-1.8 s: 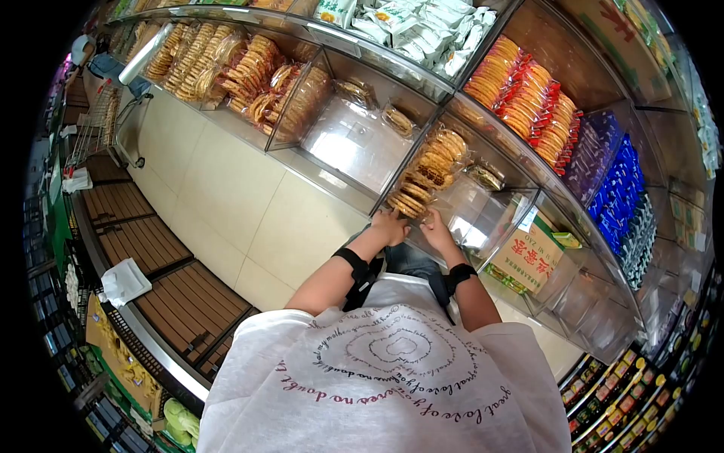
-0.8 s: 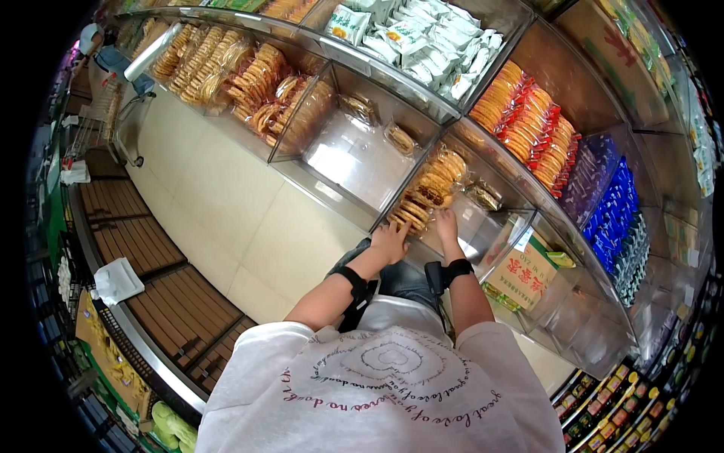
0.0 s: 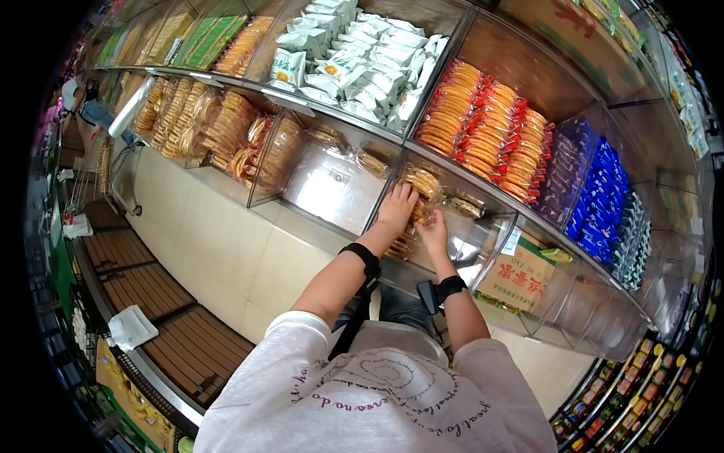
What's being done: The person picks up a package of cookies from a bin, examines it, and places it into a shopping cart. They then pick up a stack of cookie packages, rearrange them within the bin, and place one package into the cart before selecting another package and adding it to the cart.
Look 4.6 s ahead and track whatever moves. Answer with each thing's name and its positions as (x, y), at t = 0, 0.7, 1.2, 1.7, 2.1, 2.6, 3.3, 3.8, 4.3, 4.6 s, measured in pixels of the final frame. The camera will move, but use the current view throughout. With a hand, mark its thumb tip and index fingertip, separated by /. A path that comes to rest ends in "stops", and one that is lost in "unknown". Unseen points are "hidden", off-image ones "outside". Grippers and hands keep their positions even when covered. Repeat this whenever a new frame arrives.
small bunch of clear-wrapped cookie packages: hidden hidden hidden hidden hidden (435, 248) (453, 265) (447, 276) (444, 280) (442, 280)
left hand: (404, 209)/(413, 189) (390, 270)/(400, 252) (385, 270)/(394, 252) (401, 232)/(413, 214) (407, 211)/(418, 199) (399, 221)/(412, 210) (405, 248)/(410, 216) (420, 193)/(428, 183) (405, 213)/(416, 206) (404, 212)/(410, 205)
right hand: (416, 220)/(431, 209) (425, 236)/(429, 223) (411, 223)/(420, 207) (422, 224)/(423, 219) (431, 234)/(430, 230) (452, 251)/(453, 251) (475, 277)/(476, 275) (470, 286)/(471, 284) (464, 290)/(466, 288) (461, 292)/(462, 289)

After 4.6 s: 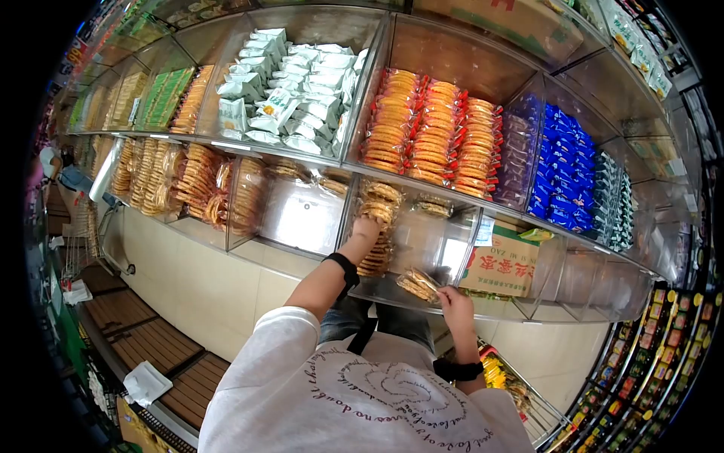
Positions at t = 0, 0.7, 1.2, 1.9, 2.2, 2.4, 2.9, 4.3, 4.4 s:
small bunch of clear-wrapped cookie packages: (420, 285) (410, 265) (411, 252) (414, 266) (418, 272) (420, 273) (422, 277) stops
left hand: (372, 227)/(376, 219) (373, 224)/(378, 205) (382, 202)/(387, 193) (405, 231)/(407, 227) (391, 215)/(400, 210) (389, 216)/(396, 212) (387, 216)/(394, 213) (389, 268)/(395, 252) (390, 267)/(389, 253)
right hand: (441, 293)/(442, 290) (432, 263)/(433, 262) (427, 234)/(426, 233) (430, 269)/(429, 265) (434, 278)/(432, 276) (437, 282)/(435, 279) (438, 286)/(437, 284) stops

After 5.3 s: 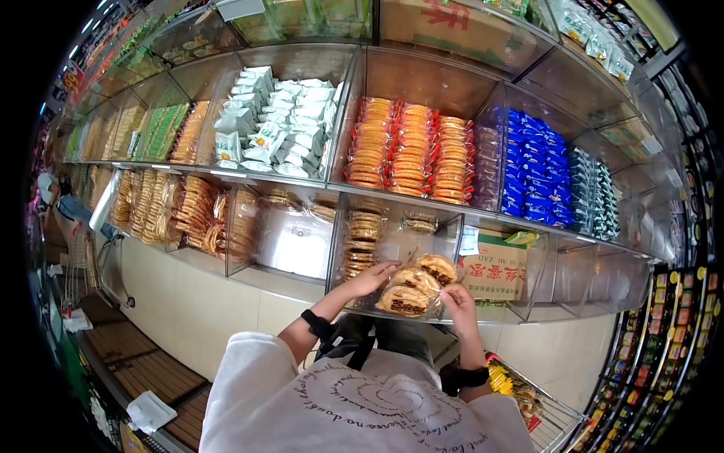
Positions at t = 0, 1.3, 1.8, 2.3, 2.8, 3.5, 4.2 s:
small bunch of clear-wrapped cookie packages: (412, 291) (439, 321) (432, 317) (396, 318) (347, 313) (261, 279) (296, 222)
left hand: (394, 267)/(399, 259) (362, 236)/(346, 229) (370, 269)/(378, 246) (355, 298)/(371, 295) (349, 317)/(325, 282) (273, 280)/(268, 273) (244, 284)/(242, 270)
right hand: (441, 293)/(443, 289) (471, 324)/(472, 323) (466, 314)/(466, 311) (439, 298)/(437, 295) (391, 292)/(390, 286) (291, 279)/(303, 263) (311, 235)/(320, 215)

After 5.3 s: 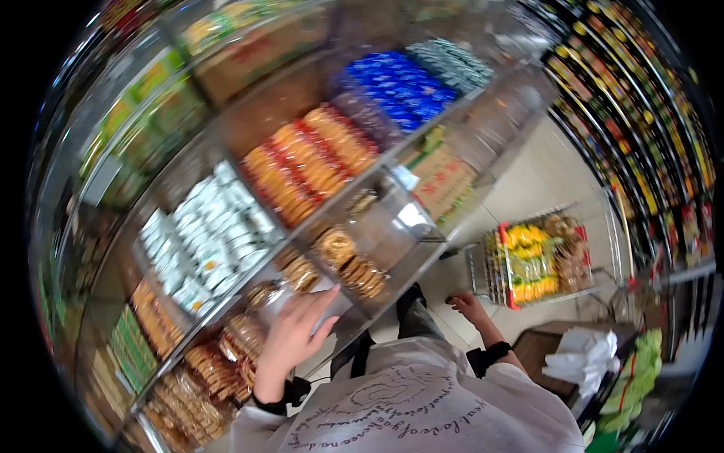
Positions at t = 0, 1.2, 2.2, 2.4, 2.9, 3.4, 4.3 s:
metal shopping cart with red corners: (545, 258) (582, 257) (576, 258) (574, 259) (576, 259) (575, 264) (561, 278)
left hand: (341, 317)/(342, 289) (667, 288)/(672, 282) (491, 306)/(484, 296) (488, 307)/(481, 298) (479, 313)/(472, 301) (479, 309)/(471, 298) (490, 298)/(480, 291)
right hand: (453, 299)/(450, 294) (520, 283)/(519, 283) (500, 292)/(498, 292) (499, 293)/(498, 296) (511, 273)/(512, 266) (507, 285)/(503, 276) (490, 311)/(488, 316)

